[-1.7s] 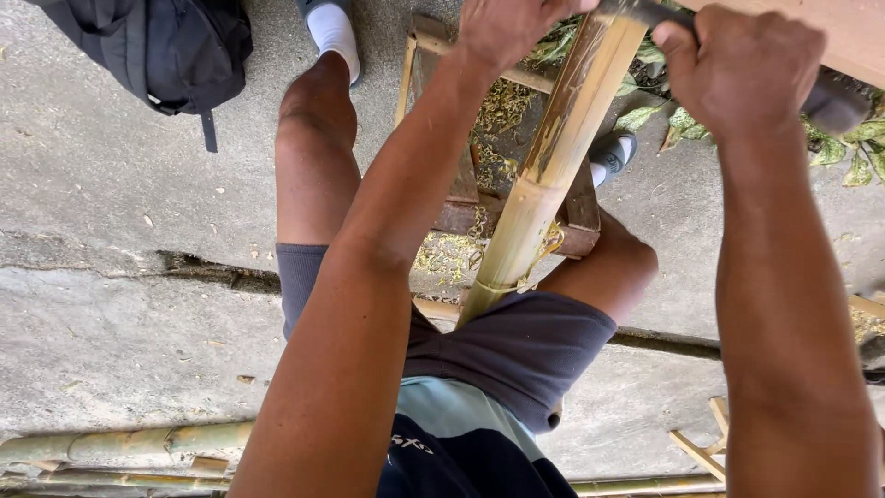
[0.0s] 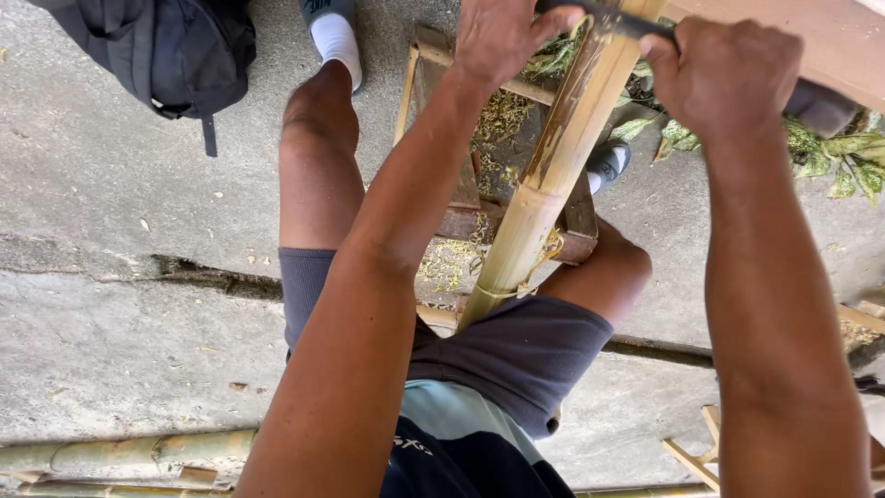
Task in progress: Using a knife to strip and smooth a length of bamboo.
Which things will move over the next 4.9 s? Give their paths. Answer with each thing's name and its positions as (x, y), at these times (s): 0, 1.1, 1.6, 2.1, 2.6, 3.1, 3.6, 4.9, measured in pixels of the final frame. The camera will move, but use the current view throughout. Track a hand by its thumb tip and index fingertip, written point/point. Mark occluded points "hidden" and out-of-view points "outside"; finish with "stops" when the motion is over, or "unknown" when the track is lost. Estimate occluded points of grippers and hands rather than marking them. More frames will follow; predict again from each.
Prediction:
long dark knife: (631, 25) outside (786, 84) (602, 69) (545, 179) (586, 104) (637, 12) (552, 173)
right hand: (656, 49)/(692, 67) (695, 4)/(716, 48) outside/(697, 22) (602, 90)/(630, 121) (551, 192)/(579, 204) unknown

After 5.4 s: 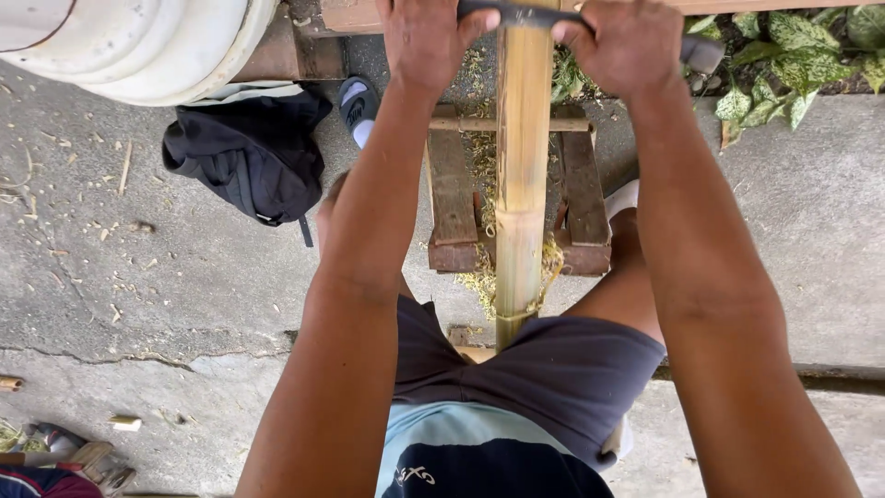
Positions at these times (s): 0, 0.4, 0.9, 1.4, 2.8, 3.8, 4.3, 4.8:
long dark knife: (542, 17) (539, 84) (537, 155) (518, 276) (668, 100) (527, 188) (531, 117) (536, 44)

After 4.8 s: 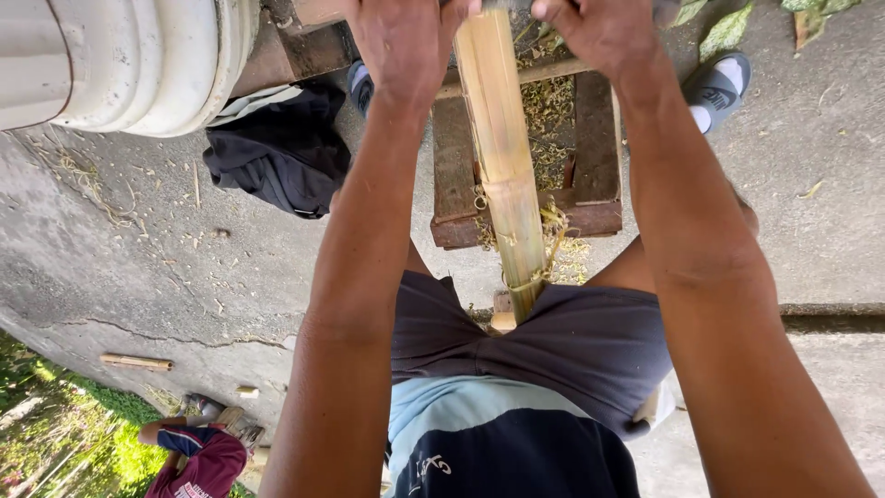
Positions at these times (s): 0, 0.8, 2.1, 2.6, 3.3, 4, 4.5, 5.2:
long dark knife: (514, 3) (527, 194) outside (523, 54) (514, 117) (531, 212) outside (524, 118)
left hand: (467, 2)/(430, 6) (493, 215)/(456, 209) (460, 39)/(431, 40) (478, 61)/(443, 54) (477, 133)/(437, 129) (488, 226)/(458, 224) (449, 10)/(421, 2) (479, 133)/(447, 119)
right hand: (533, 70)/(556, 66) (540, 197)/(571, 191) outside/(570, 13) (542, 59)/(570, 67) (530, 120)/(563, 124) (550, 217)/(586, 213) outside (557, 112)/(616, 123)

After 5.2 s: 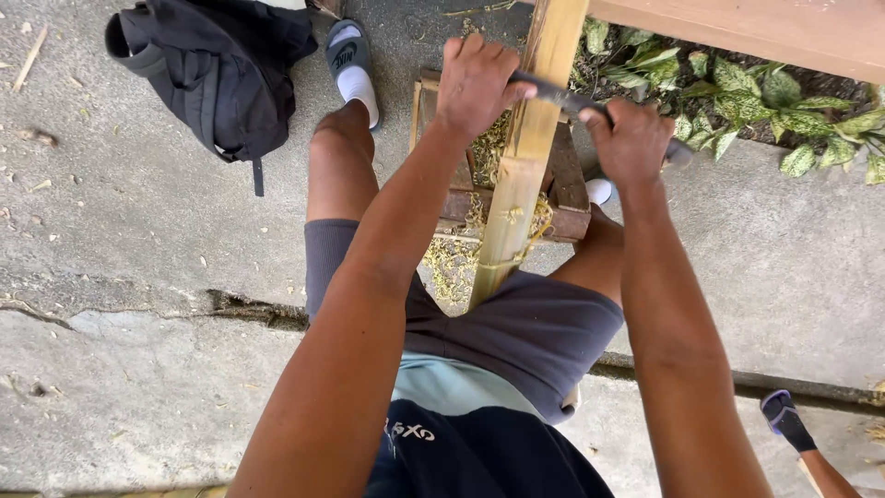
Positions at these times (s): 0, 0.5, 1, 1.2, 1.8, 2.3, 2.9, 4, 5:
long dark knife: (564, 98) (548, 192) (550, 184) (565, 113) outside (556, 104) (537, 168) outside (532, 172)
left hand: (540, 90)/(513, 71) (518, 199)/(492, 182) (520, 186)/(491, 174) (531, 112)/(501, 95) outside (520, 100)/(496, 80) (505, 165)/(478, 155) unknown
right hand: (582, 106)/(610, 133) (564, 201)/(589, 215) (566, 194)/(590, 205) (581, 124)/(606, 142) (612, 1)/(642, 27) (571, 113)/(602, 127) (559, 179)/(582, 192) (595, 2)/(618, 26) (545, 182)/(567, 190)

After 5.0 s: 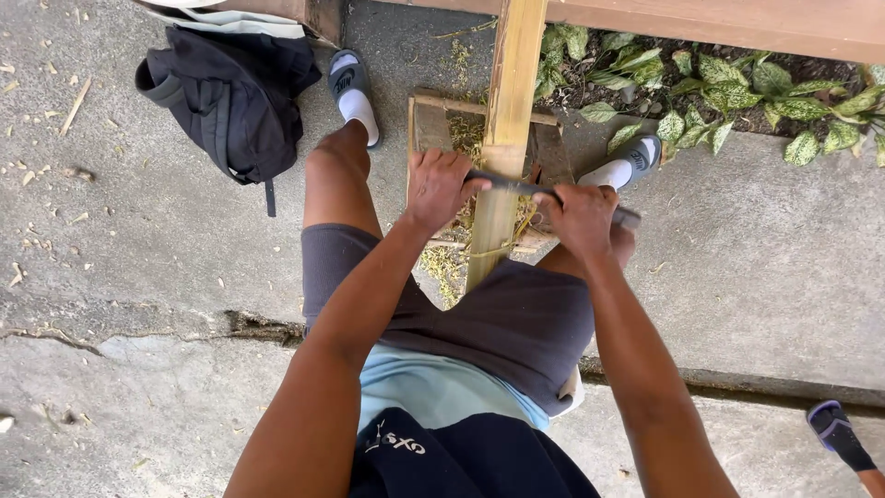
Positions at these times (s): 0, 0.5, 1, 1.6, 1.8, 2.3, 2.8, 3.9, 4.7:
long dark knife: (523, 187) (554, 14) (554, 22) (526, 162) (519, 210) (537, 99) outside outside (544, 16)
right hand: (535, 197)/(557, 205) (565, 27)/(583, 58) (562, 33)/(569, 62) (541, 175)/(561, 187) (533, 214)/(557, 223) (548, 114)/(574, 133) outside/(590, 22) outside/(594, 8) (559, 24)/(592, 48)

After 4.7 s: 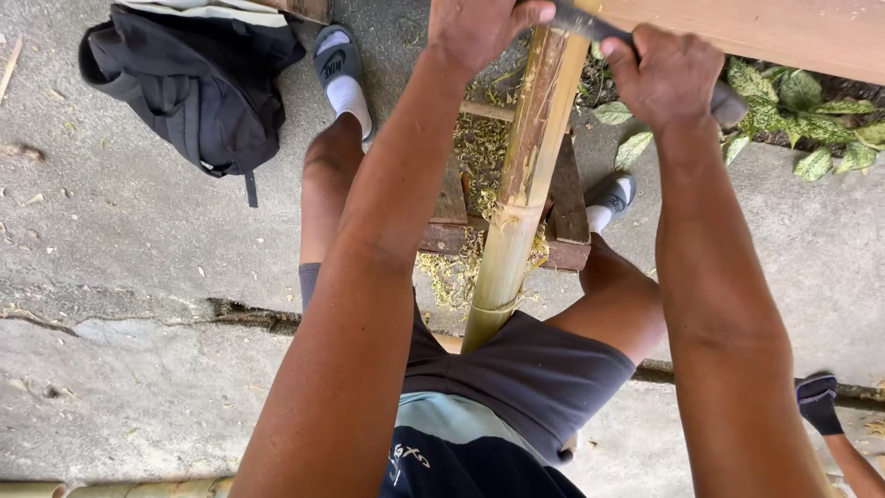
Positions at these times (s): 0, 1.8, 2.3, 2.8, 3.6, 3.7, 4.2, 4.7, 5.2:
long dark knife: (592, 26) hidden (740, 23) (577, 36) (547, 206) (546, 209) (556, 181) stops

